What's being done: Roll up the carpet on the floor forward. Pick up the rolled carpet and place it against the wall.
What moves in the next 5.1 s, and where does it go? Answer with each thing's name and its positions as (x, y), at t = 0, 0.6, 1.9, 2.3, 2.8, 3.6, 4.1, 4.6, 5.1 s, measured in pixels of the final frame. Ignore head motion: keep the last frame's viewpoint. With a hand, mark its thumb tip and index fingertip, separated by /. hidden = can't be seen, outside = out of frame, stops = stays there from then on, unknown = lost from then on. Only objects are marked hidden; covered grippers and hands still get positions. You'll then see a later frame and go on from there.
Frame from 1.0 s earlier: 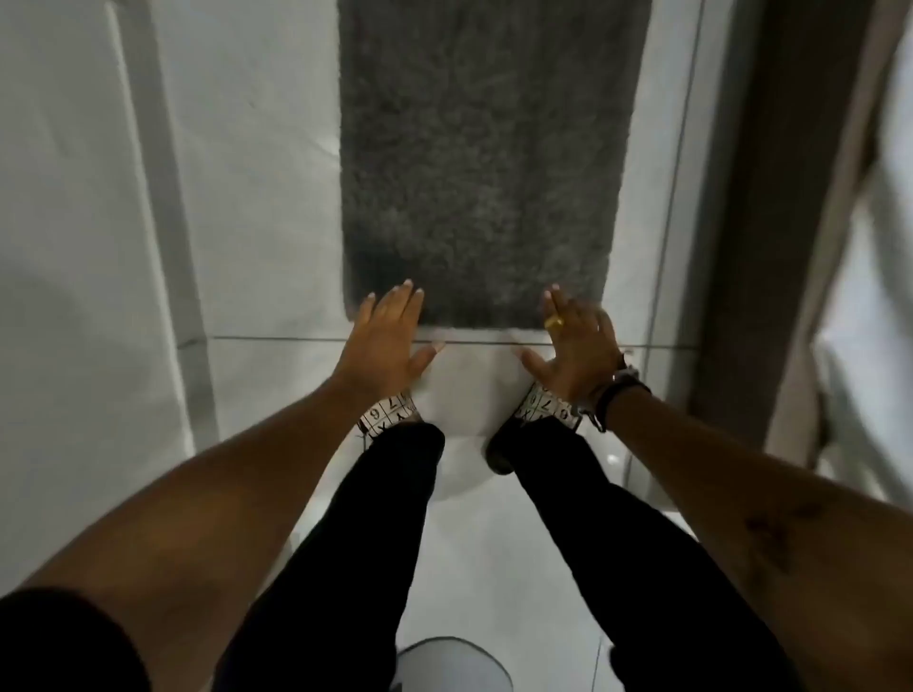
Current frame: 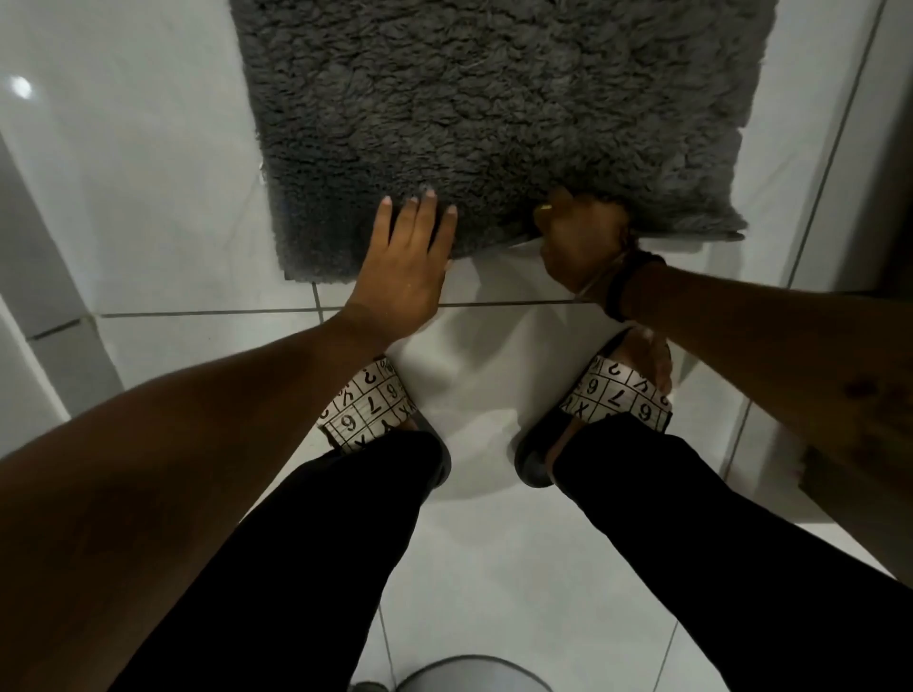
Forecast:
gray shaggy carpet with cream backing: (506, 121) (507, 35) outside outside outside outside outside hidden hidden
left hand: (437, 259)/(440, 206) (491, 189)/(464, 116) outside outside outside outside outside unknown
right hand: (562, 245)/(556, 231) (569, 118)/(564, 78) outside outside outside outside unknown

